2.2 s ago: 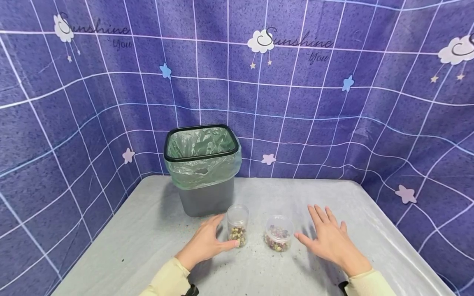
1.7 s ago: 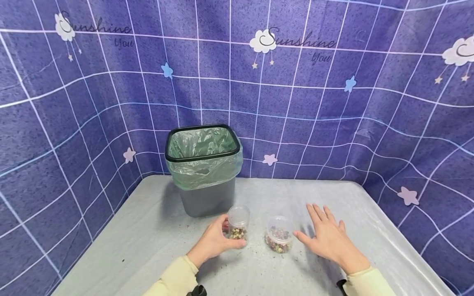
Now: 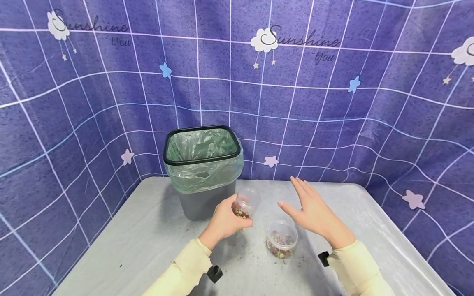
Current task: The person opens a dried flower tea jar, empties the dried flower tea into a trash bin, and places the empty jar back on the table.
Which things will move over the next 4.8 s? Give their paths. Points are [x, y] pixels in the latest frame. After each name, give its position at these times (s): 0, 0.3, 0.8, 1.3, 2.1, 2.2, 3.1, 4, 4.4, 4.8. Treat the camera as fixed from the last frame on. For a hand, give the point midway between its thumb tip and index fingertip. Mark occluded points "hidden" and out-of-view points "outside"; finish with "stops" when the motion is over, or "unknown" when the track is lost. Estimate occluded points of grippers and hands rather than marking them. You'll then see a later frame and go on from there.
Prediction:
tall clear plastic jar of dried flower tea: [244, 206] [248, 192] [250, 189] [250, 192] [253, 199] [253, 198] [250, 200] stops
clear round plastic jar lid: [249, 197] [253, 183] [257, 180] [260, 183] [269, 191] [269, 191] [266, 193] [265, 196] stops
left hand: [244, 212] [247, 202] [250, 197] [249, 199] [247, 204] [246, 204] [240, 208] stops
right hand: [281, 189] [277, 177] [263, 172] [253, 180] [259, 185] [260, 186] [256, 189] [255, 195] [257, 199] [258, 203]

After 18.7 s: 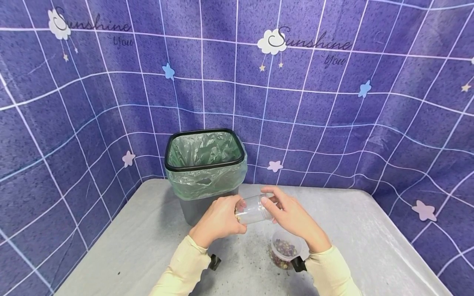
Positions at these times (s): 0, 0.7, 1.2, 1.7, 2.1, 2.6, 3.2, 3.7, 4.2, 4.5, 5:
tall clear plastic jar of dried flower tea: [251, 210] [252, 210] [251, 209] [251, 209] [251, 209] [251, 209] [251, 207] [243, 201] [234, 197] stops
clear round plastic jar lid: [268, 205] [269, 205] [267, 205] [266, 204] [267, 204] [267, 204] [269, 203] [275, 202] [257, 221] [251, 235] [241, 251]
left hand: [239, 218] [239, 219] [240, 218] [239, 218] [239, 218] [239, 219] [238, 216] [233, 210] [227, 206] stops
right hand: [256, 196] [256, 199] [256, 200] [255, 201] [256, 202] [257, 204] [261, 204] [265, 202] [248, 221] [241, 237] [235, 253]

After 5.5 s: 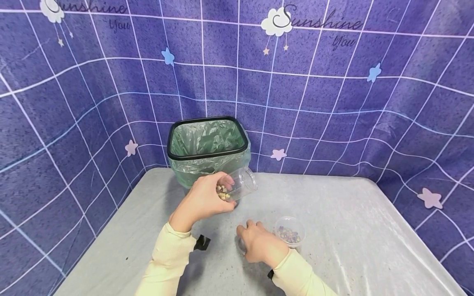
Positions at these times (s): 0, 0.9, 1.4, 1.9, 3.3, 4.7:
tall clear plastic jar of dried flower tea: [236, 185] [236, 184] [232, 182] [226, 180] [200, 170] [184, 164]
left hand: [228, 195] [227, 195] [225, 192] [219, 190] [196, 181] [182, 173]
right hand: [239, 248] [238, 249] [237, 247] [236, 246] [244, 215] [234, 155]

